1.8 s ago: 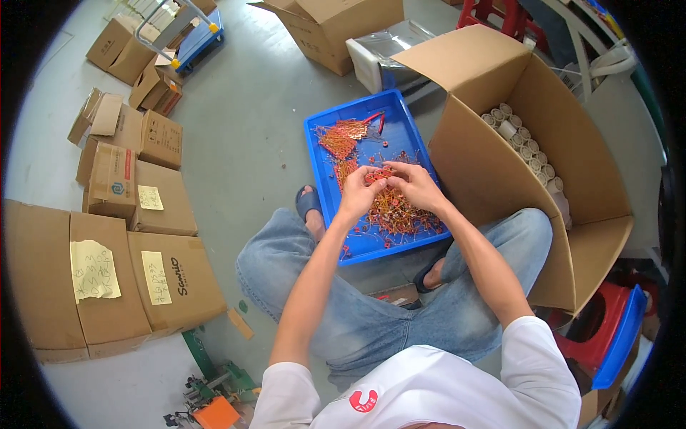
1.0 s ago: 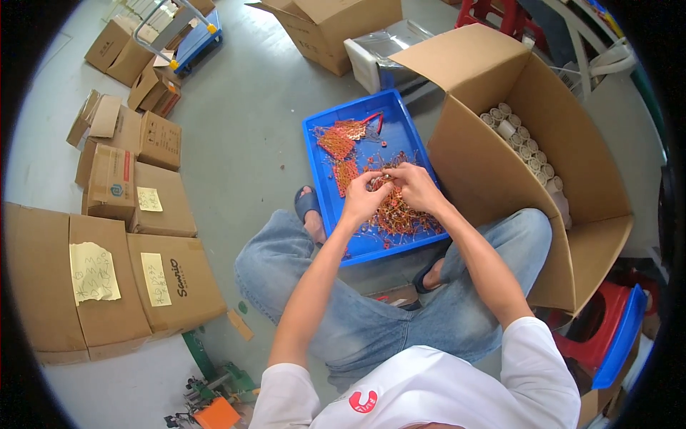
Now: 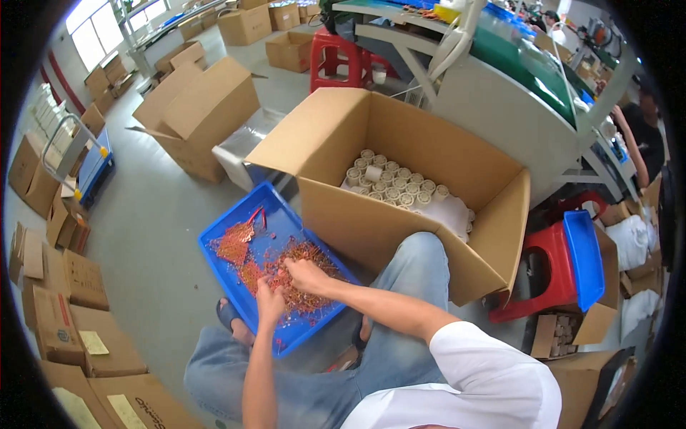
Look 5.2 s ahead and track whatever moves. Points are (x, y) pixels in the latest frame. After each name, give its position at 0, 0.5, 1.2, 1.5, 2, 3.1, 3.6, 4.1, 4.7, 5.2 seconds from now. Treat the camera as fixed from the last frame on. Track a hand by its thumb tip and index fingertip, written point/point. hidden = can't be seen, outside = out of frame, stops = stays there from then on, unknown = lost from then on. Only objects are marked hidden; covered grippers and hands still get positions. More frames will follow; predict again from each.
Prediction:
small red circuit board section with orange wires: (279, 279) (274, 280) (275, 279) (287, 272) (307, 278) hidden hidden hidden hidden hidden
red circuit board panel with orange wires: (251, 277) (251, 277) (251, 277) (251, 277) (251, 277) (246, 276) (242, 275) (260, 285) (263, 286) (274, 266)
tiny red ring-shaped circuit board: (196, 286) (196, 286) (196, 286) hidden hidden hidden (213, 280) (223, 280) hidden hidden
left hand: (277, 287)/(271, 274) (277, 285)/(274, 277) (275, 280)/(272, 274) (286, 273)/(285, 267) (309, 281)/(308, 275) (202, 285)/(195, 284) (238, 274)/(240, 273) (256, 279)/(261, 270) (270, 298)/(274, 281) (276, 271)/(269, 261)
right hand: (297, 276)/(291, 266) (285, 283)/(278, 275) (282, 280)/(277, 270) (292, 273)/(287, 268) (309, 278)/(312, 274) (254, 285)/(256, 257) (257, 284)/(255, 255) (303, 283)/(270, 270) (281, 282)/(265, 247) (282, 261)/(278, 246)

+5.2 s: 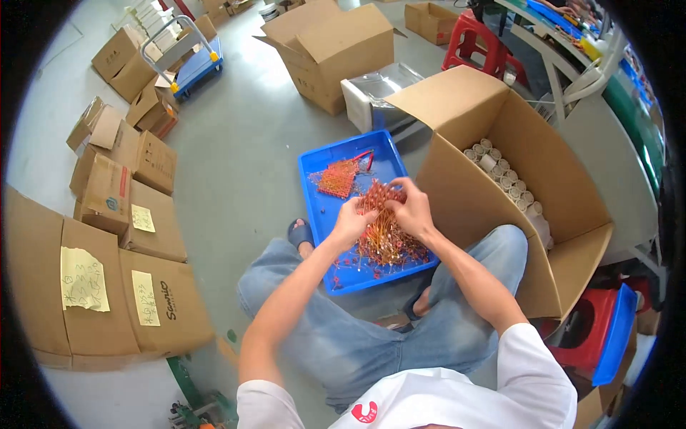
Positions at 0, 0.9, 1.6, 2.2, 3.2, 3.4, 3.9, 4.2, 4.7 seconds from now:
red circuit board panel with orange wires: (381, 204) (377, 208) (381, 214) (374, 216) (364, 210) (355, 206) (356, 212) (367, 212) (374, 209)
left hand: (376, 211)/(372, 199) (377, 206)/(373, 202) (379, 210)/(369, 208) (369, 211)/(358, 209) (362, 205)/(352, 203) (356, 197)/(347, 195) (361, 197)/(361, 197) (370, 200)/(371, 201) (372, 204)/(365, 203)
right hand: (389, 203)/(391, 188) (386, 197)/(378, 190) (403, 180)/(398, 184) (391, 195)/(385, 184) (393, 203)/(391, 192) (389, 201)/(385, 198) (385, 195)/(383, 177) (374, 204)/(367, 203) (387, 194)/(387, 187)

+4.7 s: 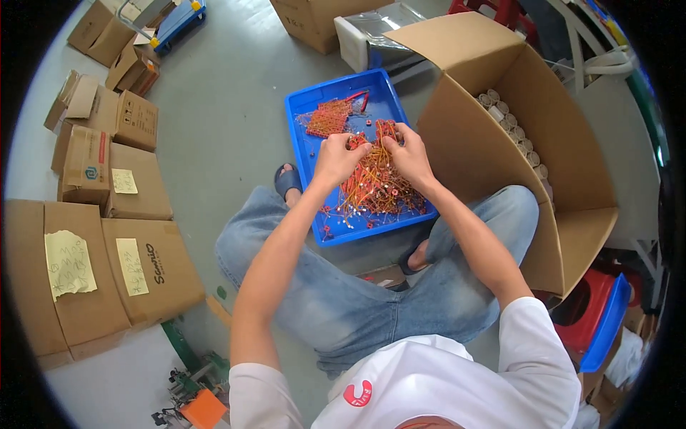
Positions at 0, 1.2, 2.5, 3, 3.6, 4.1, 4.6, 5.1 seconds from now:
left hand: (368, 147)/(359, 147) (374, 150)/(367, 148) (367, 144)/(359, 141) (372, 147)/(366, 141) (380, 143)/(371, 149) (371, 152)/(362, 147) (379, 150)/(374, 149) (355, 121)/(357, 119)
right hand: (386, 137)/(386, 130) (401, 140)/(391, 124) (383, 140)/(382, 125) (381, 141)/(377, 133) (388, 144)/(389, 134) (381, 143)/(372, 125) (386, 141)/(383, 131) (376, 136)/(371, 130)

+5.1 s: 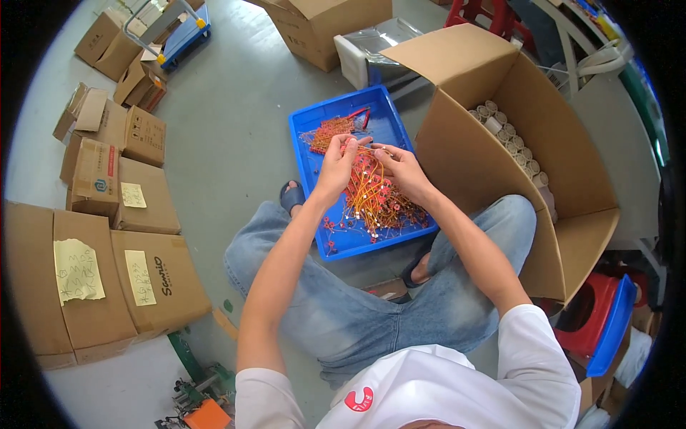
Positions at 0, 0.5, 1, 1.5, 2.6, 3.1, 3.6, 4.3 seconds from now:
red circuit board panel with orange wires: (366, 167) (376, 168) (381, 172) (374, 171) (374, 166) (380, 175) (379, 177) (378, 161)
left hand: (355, 139)/(358, 137) (379, 158)/(373, 153) (379, 162)/(372, 159) (365, 164)/(360, 155) (369, 160)/(364, 154) (378, 169)/(376, 168) (380, 165)/(363, 150) (381, 167)/(382, 158)
right hand: (376, 153)/(371, 147) (386, 151)/(380, 144) (390, 159)/(389, 152) (389, 159)/(384, 148) (395, 159)/(389, 147) (384, 164)/(385, 161) (389, 163)/(391, 155) (386, 160)/(385, 154)

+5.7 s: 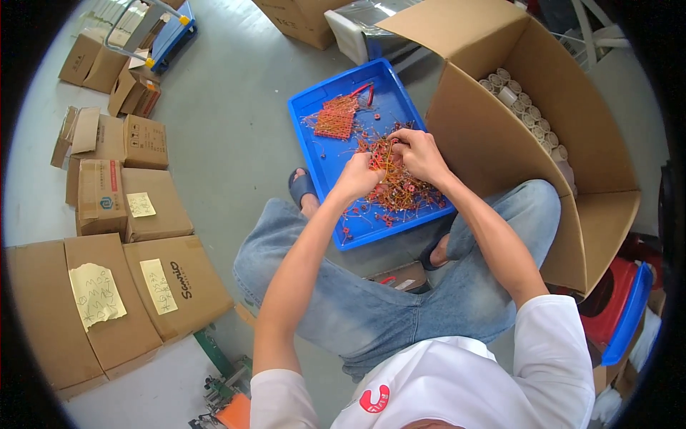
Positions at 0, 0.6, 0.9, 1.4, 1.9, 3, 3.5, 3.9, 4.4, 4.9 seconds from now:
left hand: (383, 173)/(383, 164) (382, 165)/(374, 147) (384, 169)/(371, 149) (388, 161)/(377, 146) (384, 166)/(376, 139) (379, 154)/(375, 148) (381, 159)/(377, 154) (384, 160)/(379, 159) (376, 148)/(363, 138) (362, 126)/(372, 124)
right hand: (397, 147)/(390, 138) (382, 156)/(375, 140) (389, 163)/(385, 151) (391, 147)/(380, 126) (399, 140)/(393, 127) (398, 140)/(393, 122) (386, 156)/(384, 151) (390, 155)/(389, 150) (396, 147)/(395, 125) (377, 161)/(384, 136)

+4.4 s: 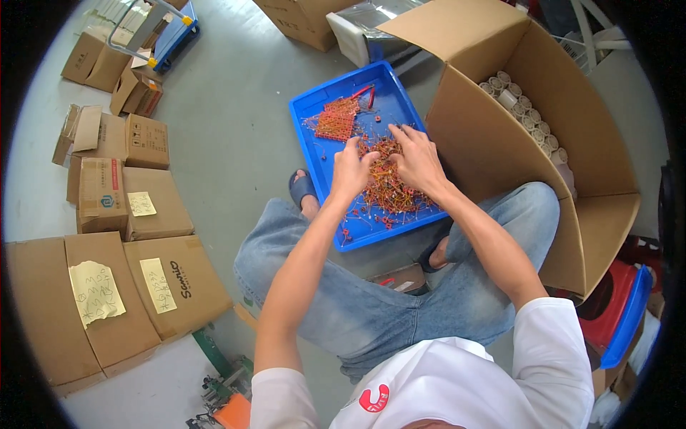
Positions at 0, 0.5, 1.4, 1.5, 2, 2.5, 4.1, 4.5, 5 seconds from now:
red circuit board panel with orange wires: (336, 122) (336, 122) (336, 122) (336, 122) (336, 122) (336, 122) (341, 125) (333, 124) (376, 146)
left hand: (376, 150)/(363, 141) (362, 128)/(372, 126) (386, 154)/(382, 149) (386, 154)/(384, 150) (371, 149)/(368, 138) (381, 161)/(378, 151) (341, 130)/(334, 139) (332, 129)/(332, 127) (361, 142)/(368, 127)
right hand: (396, 149)/(395, 128) (377, 164)/(384, 138) (395, 146)/(398, 141) (395, 144)/(399, 139) (390, 142)/(389, 128) (389, 161)/(396, 157) (402, 228)/(393, 208) (400, 233)/(390, 215) (391, 150)/(387, 137)

